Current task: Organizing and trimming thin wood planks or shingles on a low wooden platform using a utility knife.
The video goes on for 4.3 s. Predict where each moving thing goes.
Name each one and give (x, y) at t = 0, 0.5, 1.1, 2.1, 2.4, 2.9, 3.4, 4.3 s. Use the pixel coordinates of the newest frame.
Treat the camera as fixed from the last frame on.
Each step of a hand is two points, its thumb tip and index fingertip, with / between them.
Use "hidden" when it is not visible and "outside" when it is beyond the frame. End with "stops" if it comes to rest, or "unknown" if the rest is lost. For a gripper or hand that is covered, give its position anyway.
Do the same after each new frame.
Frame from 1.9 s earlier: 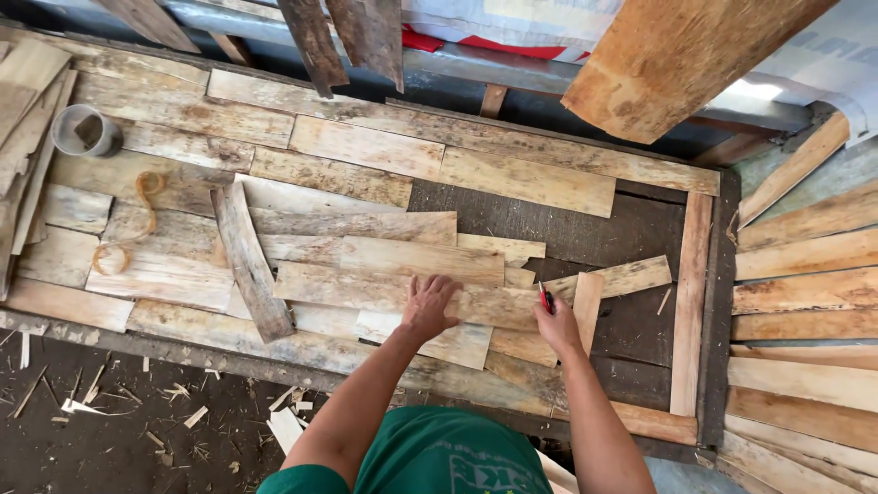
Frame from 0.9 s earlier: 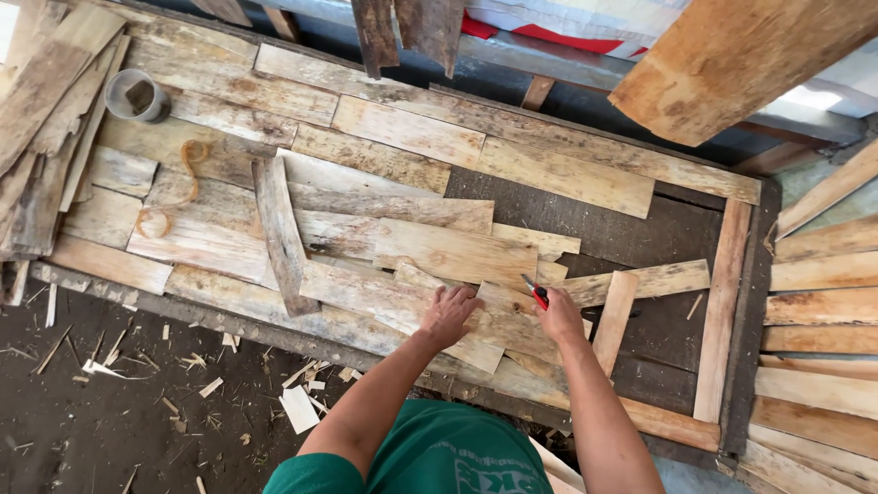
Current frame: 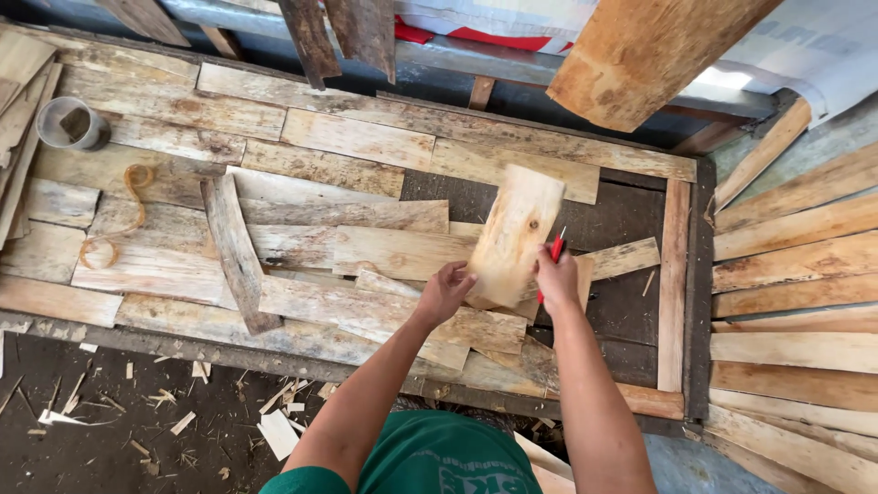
red utility knife: (556, 251) (586, 295) (597, 289) (526, 279) (517, 275) (502, 279) (516, 285) (550, 277)
short wide plank with a dark knot: (516, 236) (517, 273) (537, 271) (498, 237) (488, 238) (449, 259) (455, 253) (482, 242)
long narrow gray-stained plank: (343, 215) (343, 215) (343, 215) (335, 227) (337, 227) (321, 218) stops
left hand: (475, 276)/(465, 265) (479, 284)/(477, 279) (493, 291)/(497, 294) (424, 246)/(414, 225) (408, 233)/(398, 215) (413, 218)/(416, 219) (406, 225)/(408, 228) (426, 231)/(432, 240)
right hand: (539, 247)/(537, 250) (584, 277)/(576, 277) (582, 282)/(578, 286) (515, 279)/(510, 271) (506, 275)/(501, 272) (489, 281)/(492, 282) (495, 280)/(500, 282) (530, 269)/(537, 267)

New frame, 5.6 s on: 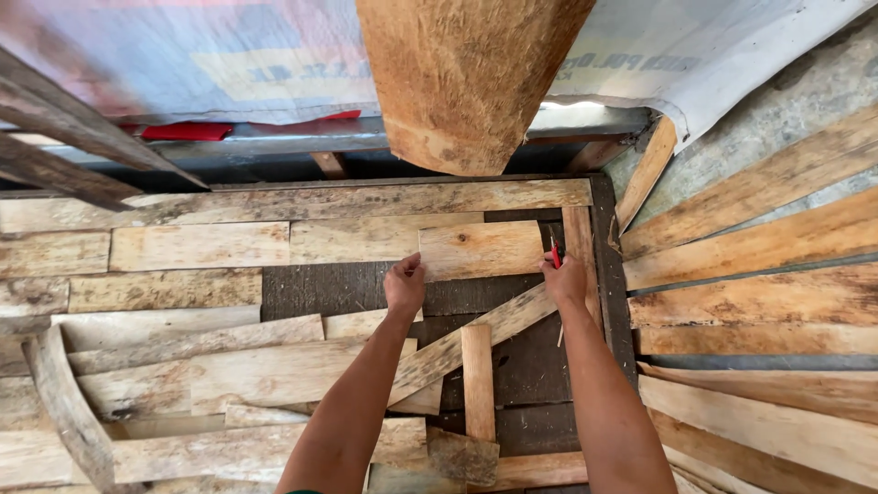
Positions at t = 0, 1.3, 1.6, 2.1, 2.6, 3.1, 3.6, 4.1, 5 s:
red utility knife: (554, 255) (548, 224) (545, 224) (546, 224) (549, 222) (555, 225) stops
short wide plank with a dark knot: (480, 251) (488, 238) (487, 239) (487, 239) (488, 238) (488, 238) (490, 238) stops
left hand: (421, 266)/(417, 255) (432, 246)/(426, 237) (437, 248)/(424, 234) (442, 244)/(439, 213) (456, 268)/(444, 214) (455, 264)/(448, 216) (463, 267)/(449, 215) stops
right hand: (540, 261)/(547, 258) (549, 237)/(562, 199) (546, 238)/(558, 203) (548, 241)/(557, 204) (550, 236)/(558, 201) (557, 237)/(559, 202) stops

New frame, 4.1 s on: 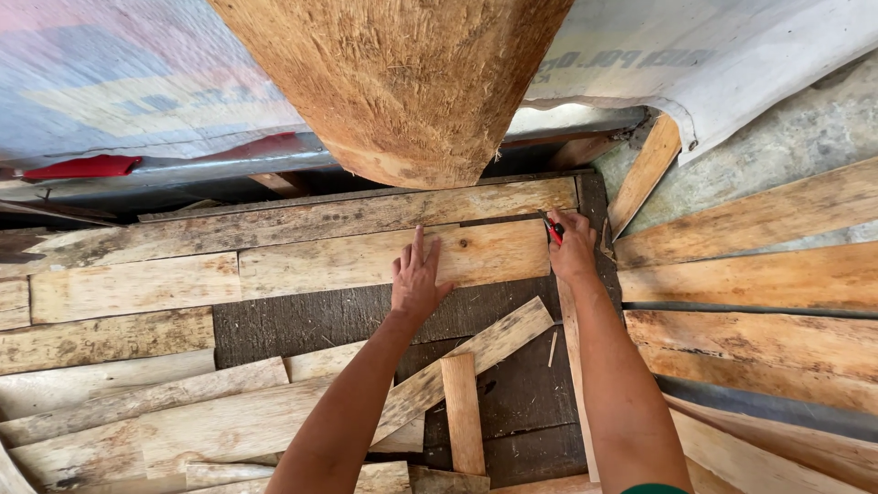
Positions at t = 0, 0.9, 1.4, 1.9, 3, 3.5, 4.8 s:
red utility knife: (553, 231) (556, 231) (557, 232) (568, 230) (473, 249) (469, 250) (464, 252)
short wide plank with a dark knot: (483, 254) (485, 254) (487, 254) (489, 255) (487, 255) (487, 255) (452, 271)
left hand: (454, 286)/(434, 236) (456, 285)/(438, 236) (449, 277)/(440, 237) (450, 278)/(450, 243) stops
right hand: (555, 246)/(553, 207) (558, 247)/(554, 209) (557, 246)/(554, 209) (563, 237)/(566, 214) (476, 271)/(486, 238) (475, 273)/(483, 238) (463, 278)/(477, 241)

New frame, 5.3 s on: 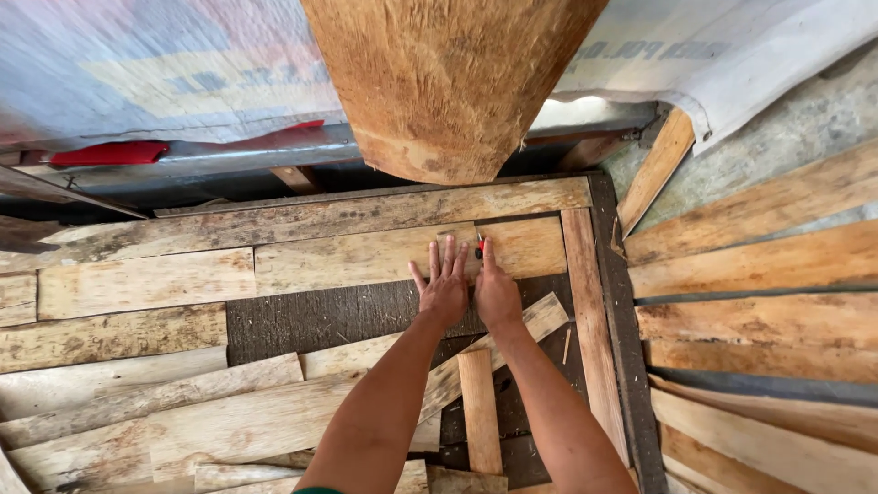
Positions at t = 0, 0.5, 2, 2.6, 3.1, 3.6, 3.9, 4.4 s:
red utility knife: (480, 247) (481, 249) (462, 247) (460, 252) (461, 260) (461, 267) (463, 273) (467, 290)
left hand: (466, 276)/(464, 243) (467, 275)/(465, 243) (447, 273)/(442, 244) (446, 271)/(442, 243) (444, 270)/(441, 241) (445, 269)/(441, 242) (447, 269)/(444, 239) (443, 267)/(442, 234)
right hand: (480, 272)/(493, 234) (480, 273)/(494, 236) (460, 277)/(475, 237) (459, 281)/(472, 242) (462, 288)/(473, 251) (461, 294)/(474, 254) (463, 299)/(475, 262) (469, 314)/(481, 278)

